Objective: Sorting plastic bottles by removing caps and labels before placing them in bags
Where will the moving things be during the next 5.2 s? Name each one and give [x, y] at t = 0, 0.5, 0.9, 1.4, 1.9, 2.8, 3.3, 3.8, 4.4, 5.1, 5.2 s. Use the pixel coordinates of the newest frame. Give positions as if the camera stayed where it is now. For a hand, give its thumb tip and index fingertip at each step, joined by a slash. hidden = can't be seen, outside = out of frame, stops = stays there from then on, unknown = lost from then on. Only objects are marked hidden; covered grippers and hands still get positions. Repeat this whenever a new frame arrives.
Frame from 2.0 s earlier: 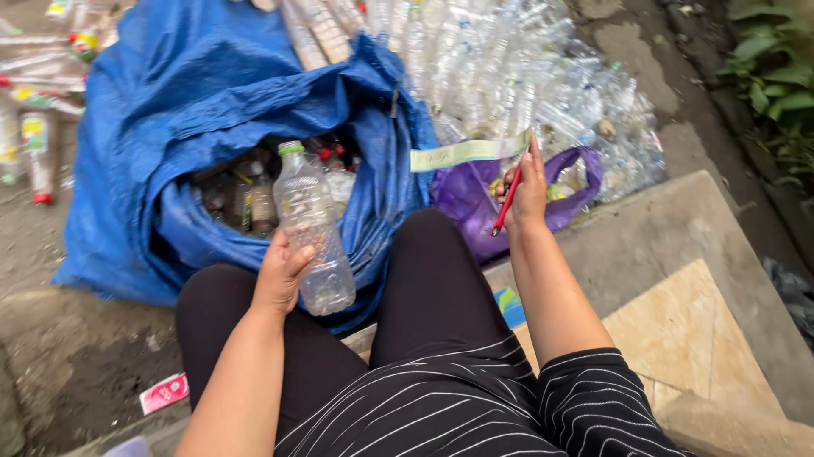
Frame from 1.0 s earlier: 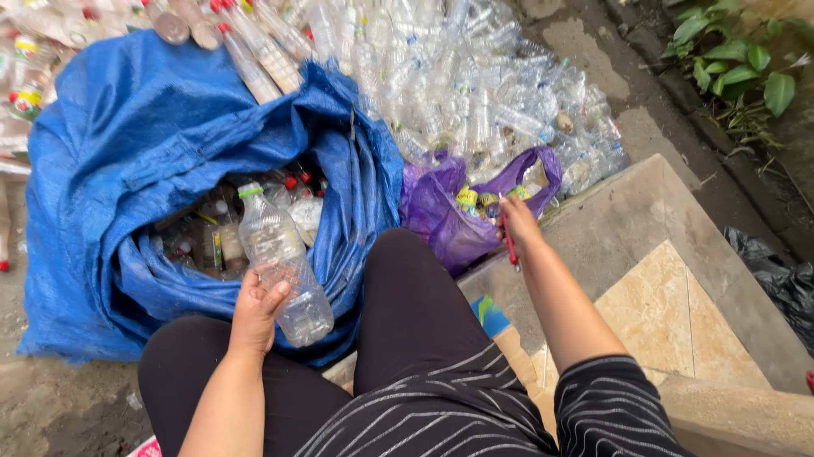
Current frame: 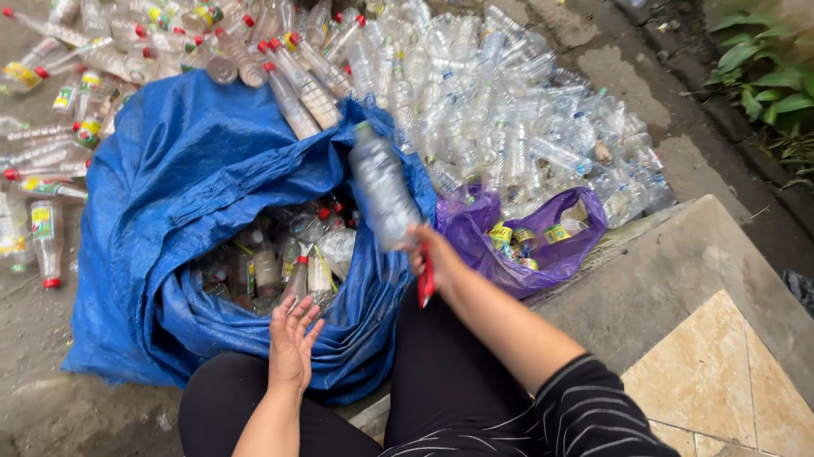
clear bottle with green neck ring: [384, 188] [468, 124] hidden hidden hidden hidden hidden hidden hidden hidden hidden
red-handled knife: [426, 273] [472, 181] [411, 217] [343, 281] [301, 281] [290, 305] [285, 278] [335, 257] [391, 205] [303, 203] [311, 268]
brownish clear bottle with red cap: hidden hidden hidden hidden hidden hidden hidden [280, 266] [331, 149] [272, 107] [272, 107]
left hand: [275, 312]/[295, 295] [291, 302]/[304, 296] [309, 308]/[311, 307] [299, 321]/[293, 317] [284, 330]/[279, 324] [301, 352]/[291, 348] [291, 343]/[284, 339] [276, 327]/[270, 322] [275, 264]/[267, 260] [236, 294]/[212, 304] [231, 297]/[204, 309]
right hand: [414, 230]/[410, 234] [476, 138]/[472, 151] [388, 205]/[395, 202] [323, 288]/[325, 281] [289, 291]/[298, 292] [271, 279]/[293, 269] [267, 284]/[285, 278] [314, 254]/[328, 259] [395, 156]/[388, 176] [280, 203]/[287, 206] [295, 275]/[293, 269]

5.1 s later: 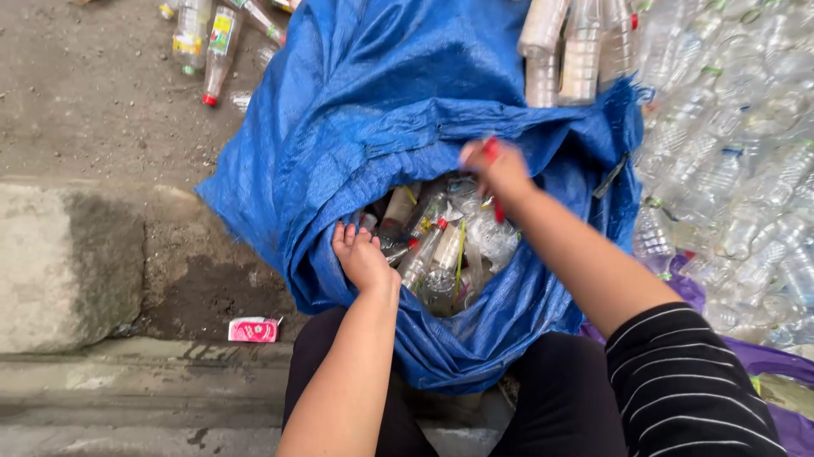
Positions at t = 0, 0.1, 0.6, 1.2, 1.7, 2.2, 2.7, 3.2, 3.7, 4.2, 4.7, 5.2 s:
red-handled knife: [492, 171] [450, 238] [436, 241] [422, 245] [443, 248] [467, 252] [493, 256] [487, 249] [468, 251] [555, 240] [532, 251] [555, 252]
small water bottle with blue label: hidden hidden hidden hidden hidden hidden [444, 231] [433, 198] [426, 199] [451, 214] [471, 246] [470, 270]
blue bottle cap: hidden hidden hidden hidden hidden hidden [425, 195] [429, 156] [424, 159] [460, 173] [503, 232] [513, 239]
clear bottle with yellow label: hidden hidden hidden hidden hidden hidden hidden hidden hidden [497, 217] [465, 203] [465, 203]
left hand: [368, 233]/[337, 225] [361, 233]/[328, 226] [365, 236]/[327, 230] [368, 238]/[328, 230] [389, 236]/[341, 228] [382, 237]/[335, 228] [424, 231]/[391, 230] [460, 220]/[425, 204] [452, 221]/[413, 204] [469, 242]/[439, 216] [462, 277]/[454, 239] [466, 297]/[469, 260]
right hand: [467, 156]/[471, 163] [430, 237]/[429, 226] [406, 289]/[401, 274] [436, 263]/[440, 252] [390, 205]/[389, 214] [391, 216]/[390, 223] [466, 250]/[463, 235] [463, 242]/[462, 229] [456, 279]/[469, 248] [531, 212]/[547, 215] [504, 223]/[509, 231] [525, 248]/[524, 231]

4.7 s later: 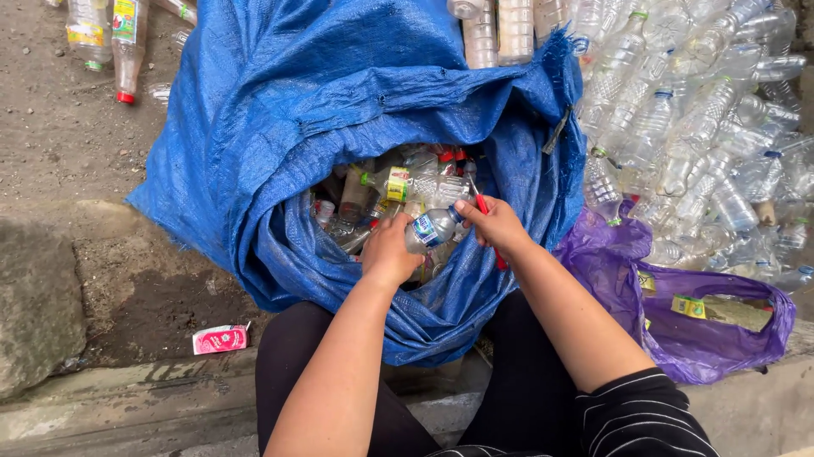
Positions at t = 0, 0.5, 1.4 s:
red-handled knife: [488, 226] [508, 224] outside
small water bottle with blue label: [429, 230] [429, 254] [429, 281]
blue bottle cap: [458, 212] [467, 217] outside
left hand: [424, 262]/[411, 226] [429, 281]/[427, 244] [457, 306]/[413, 264]
right hand: [457, 202]/[464, 210] [479, 224]/[477, 207] outside

